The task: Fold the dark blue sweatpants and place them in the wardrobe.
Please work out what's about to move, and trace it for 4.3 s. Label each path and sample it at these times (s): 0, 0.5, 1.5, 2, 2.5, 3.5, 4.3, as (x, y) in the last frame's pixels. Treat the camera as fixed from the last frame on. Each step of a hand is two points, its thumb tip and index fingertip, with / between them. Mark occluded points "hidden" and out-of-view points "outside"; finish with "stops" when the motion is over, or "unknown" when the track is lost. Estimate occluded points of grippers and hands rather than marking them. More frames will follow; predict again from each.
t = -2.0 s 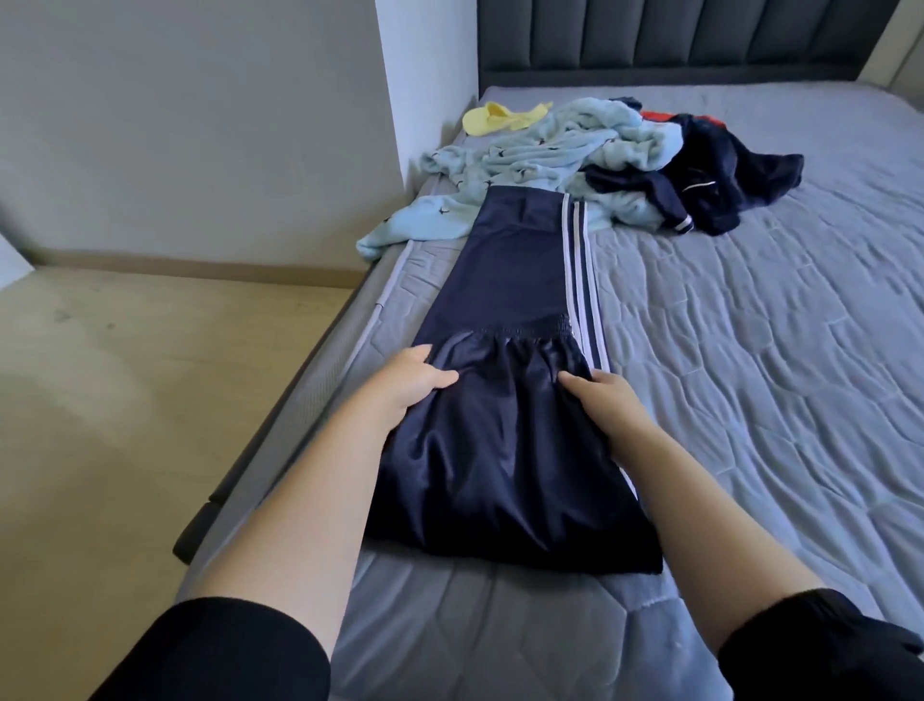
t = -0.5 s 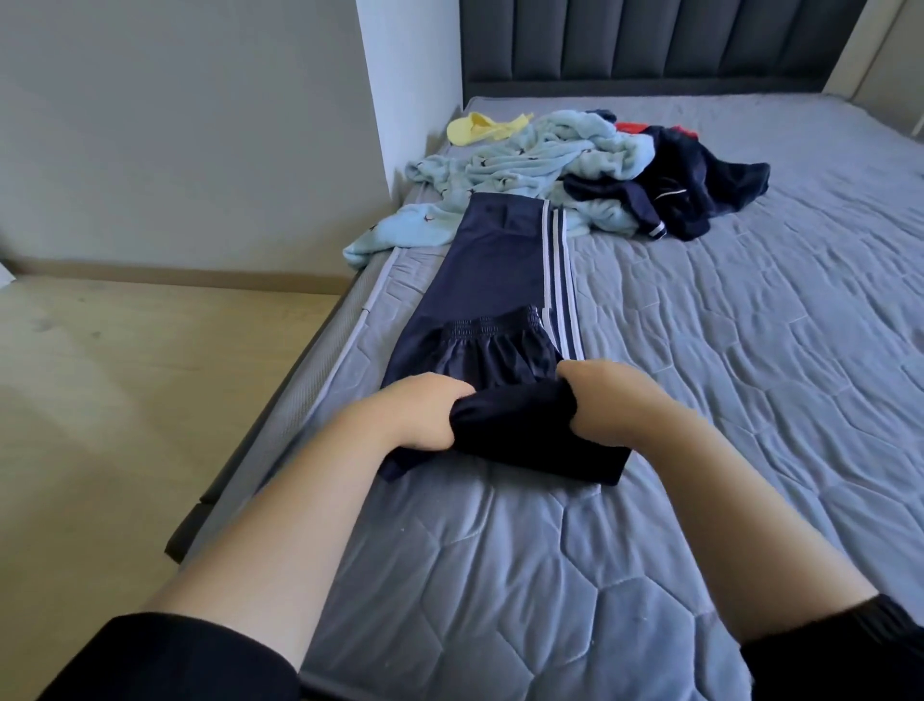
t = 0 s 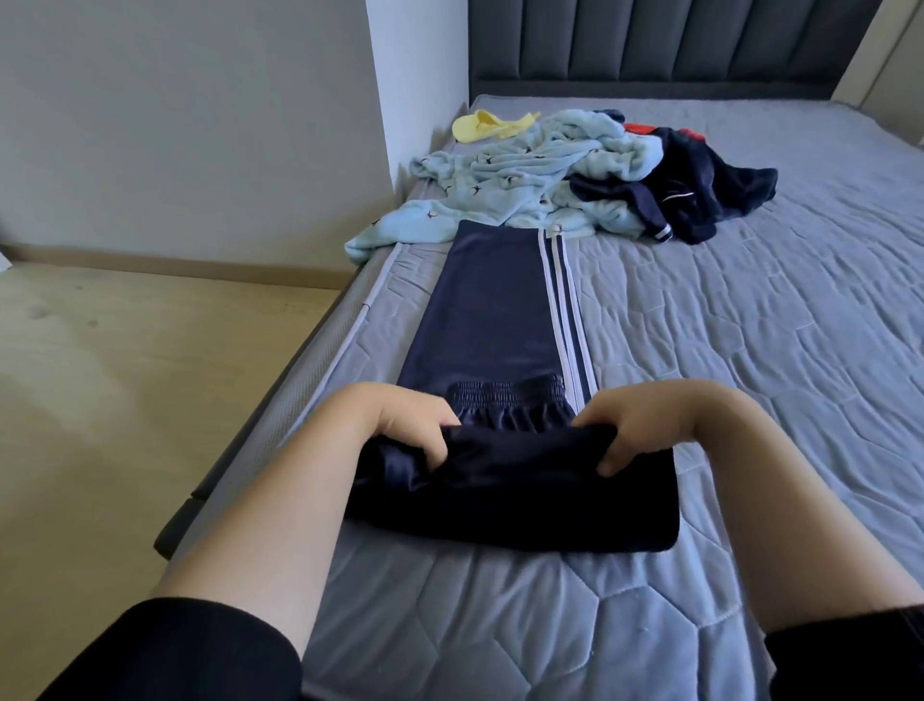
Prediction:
dark blue sweatpants with white stripes: (508, 419) (502, 390) (500, 375) (504, 387) (491, 387) (485, 384) (496, 381)
left hand: (428, 464)/(442, 465) (439, 393)/(428, 345) (496, 403)/(500, 364) (468, 402)/(464, 367) (373, 390)/(366, 376) (352, 372)/(360, 388) (439, 488)/(466, 398)
right hand: (602, 475)/(582, 472) (579, 378)/(579, 376) (527, 340)/(528, 329) (564, 388)/(583, 357) (509, 413)/(521, 372) (512, 413)/(525, 375) (486, 456)/(503, 378)

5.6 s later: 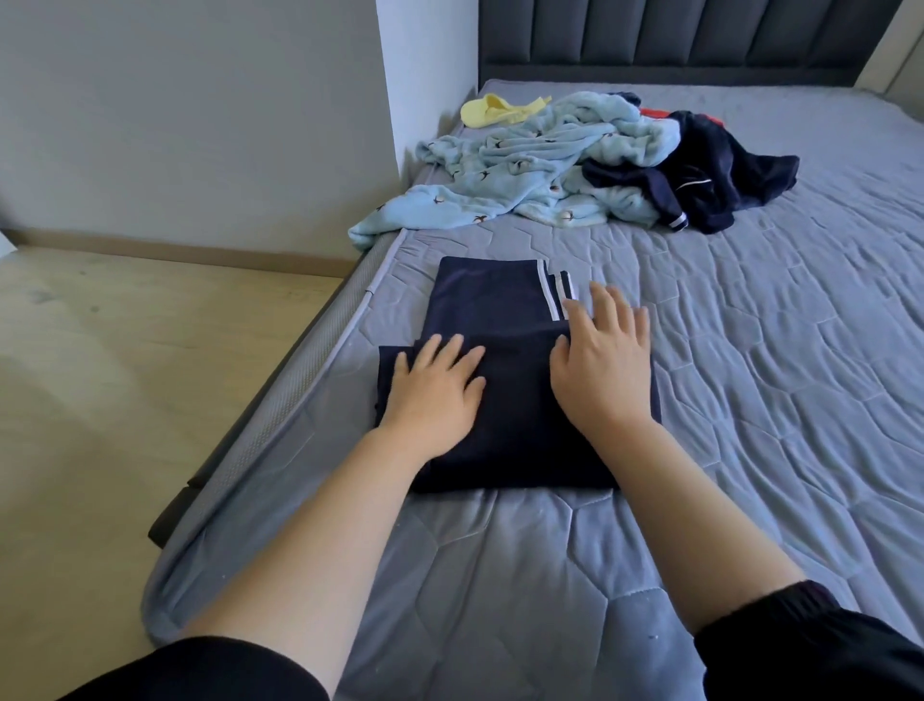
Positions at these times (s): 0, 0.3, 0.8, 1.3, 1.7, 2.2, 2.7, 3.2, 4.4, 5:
dark blue sweatpants with white stripes: (515, 383) (515, 382) (513, 370) (510, 373) (508, 366) (515, 382) (517, 381) (530, 406) stops
left hand: (476, 375)/(475, 342) (459, 364)/(441, 327) (509, 400)/(514, 372) (485, 390)/(489, 366) (479, 385)/(488, 368) (499, 414)/(517, 354) (455, 370)/(477, 363) (452, 353)/(468, 342) (514, 392)/(507, 356) (459, 375)/(403, 344)
right hand: (567, 339)/(575, 310) (580, 353)/(617, 334) (578, 344)/(581, 304) (505, 469)/(511, 380) (535, 424)/(518, 418) (559, 380)/(552, 367) (570, 386)/(580, 372) (573, 315)/(559, 300) (568, 327)/(584, 276) (585, 361)/(603, 379)

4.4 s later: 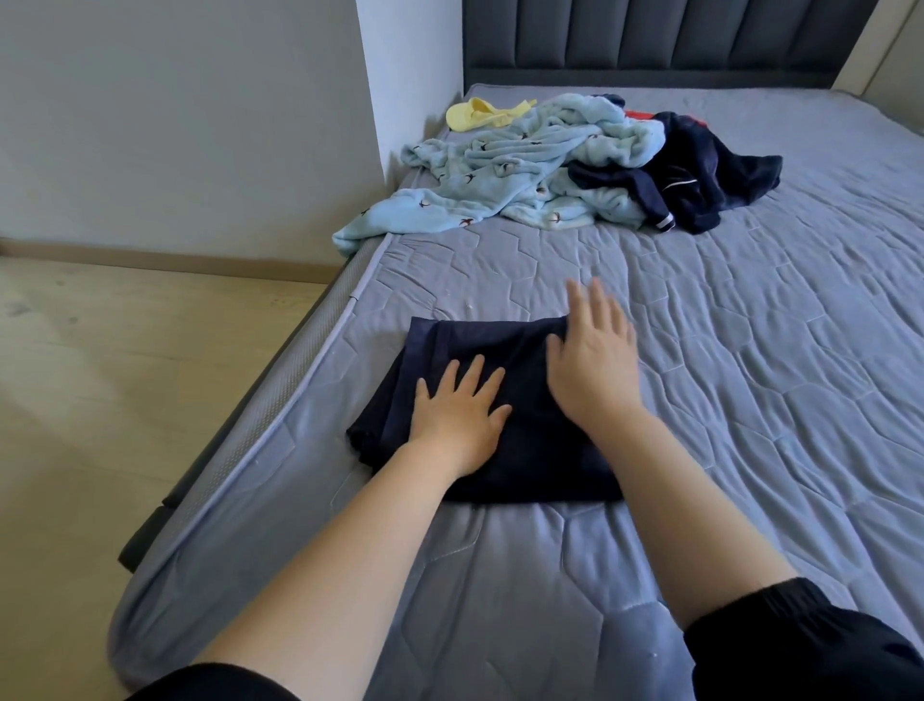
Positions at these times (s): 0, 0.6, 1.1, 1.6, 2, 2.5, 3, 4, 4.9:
dark blue sweatpants with white stripes: (517, 408) (518, 409) (523, 408) (470, 317) (472, 427) (514, 442) (519, 467) (582, 455) (576, 437)
left hand: (503, 399)/(496, 361) (447, 382)/(389, 351) (462, 398)/(456, 388) (385, 323)/(428, 343) (432, 389)/(417, 376) (449, 367)/(431, 369) (464, 397)/(458, 403) (614, 425)/(611, 343) (640, 501)/(621, 448)
right hand: (556, 330)/(572, 278) (575, 365)/(594, 383) (556, 399)/(553, 410) (476, 378)/(462, 349) (538, 361)/(560, 354) (558, 360)/(556, 325) (489, 461)/(502, 445) (808, 402)/(837, 399) (658, 374)/(657, 369)

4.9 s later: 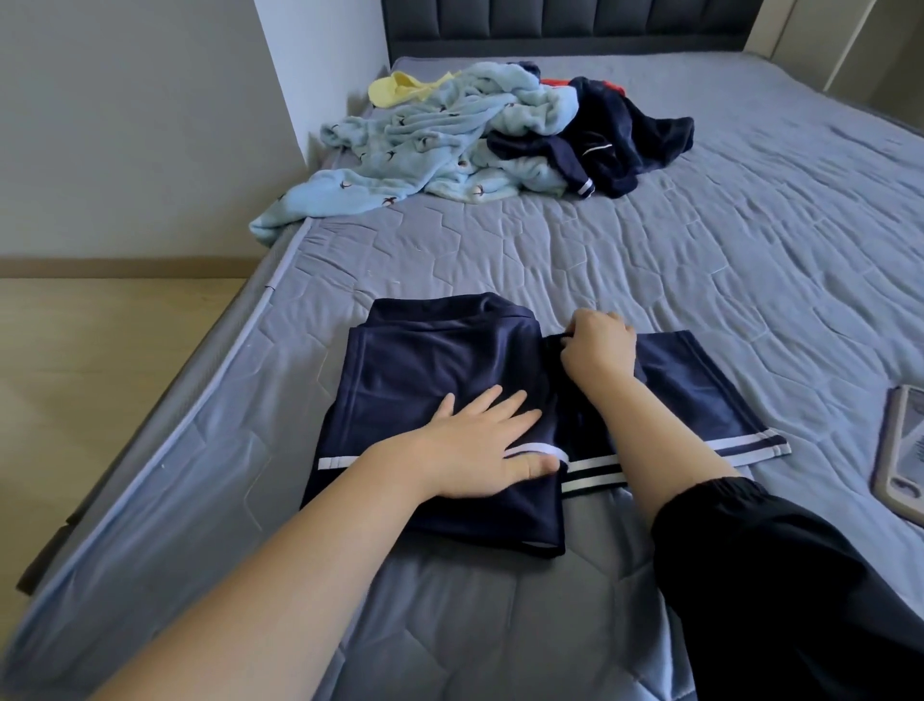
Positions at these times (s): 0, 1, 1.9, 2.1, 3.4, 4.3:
dark blue sweatpants with white stripes: (498, 405) (460, 422) (447, 424) (450, 427) outside hidden
left hand: (548, 456)/(537, 410) (379, 303)/(425, 329) (389, 376)/(335, 375) (398, 387)/(378, 404) outside unknown
right hand: (575, 336)/(575, 331) (471, 243)/(467, 242) (488, 357)/(508, 378) (492, 383)/(493, 393) outside unknown

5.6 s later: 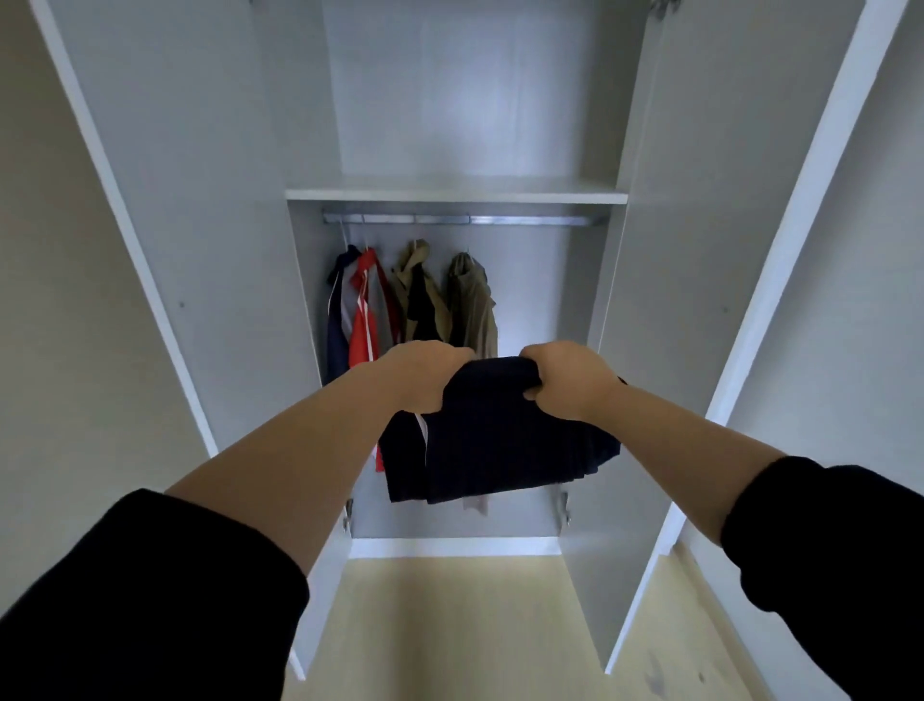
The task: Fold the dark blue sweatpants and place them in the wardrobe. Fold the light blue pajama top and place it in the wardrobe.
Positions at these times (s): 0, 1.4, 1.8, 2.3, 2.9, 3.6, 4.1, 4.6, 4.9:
dark blue sweatpants with white stripes: (494, 434) (391, 164) (367, 160) (376, 156) (365, 151) hidden hidden hidden hidden
left hand: (441, 397)/(465, 376) (366, 178)/(373, 166) (350, 177)/(350, 160) (369, 179)/(363, 160) (499, 196)/(505, 165) outside unknown
right hand: (526, 384)/(520, 374) (419, 185)/(404, 159) (376, 176)/(372, 161) (393, 175)/(392, 155) (543, 188)/(558, 170) outside unknown

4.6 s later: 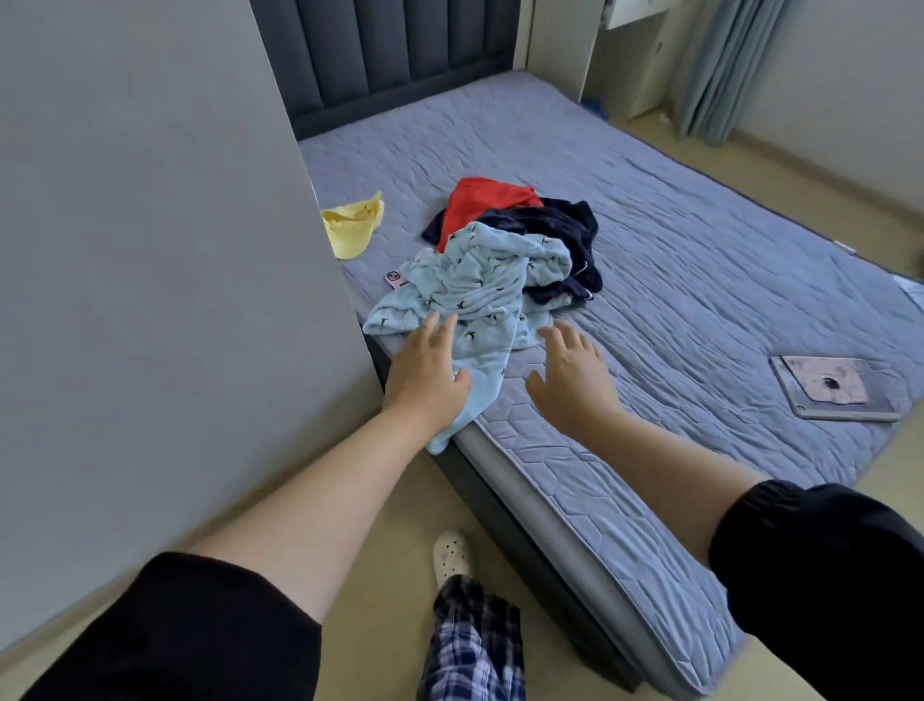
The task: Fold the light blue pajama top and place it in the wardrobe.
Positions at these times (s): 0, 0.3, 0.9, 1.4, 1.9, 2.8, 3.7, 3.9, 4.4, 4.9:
light blue fleece pajama top: (484, 296) (484, 296) (485, 289) (514, 271) (633, 338) (809, 283) outside outside outside outside
left hand: (463, 360)/(447, 309) (439, 358)/(430, 339) (464, 385)/(463, 384) (547, 372)/(544, 374) (662, 329)/(605, 280) (883, 77)/(897, 100) outside outside outside outside
right hand: (536, 366)/(544, 327) (488, 353)/(493, 334) (510, 391)/(519, 394) (555, 333)/(542, 328) (720, 207)/(686, 198) (898, 290)/(875, 285) outside outside outside outside

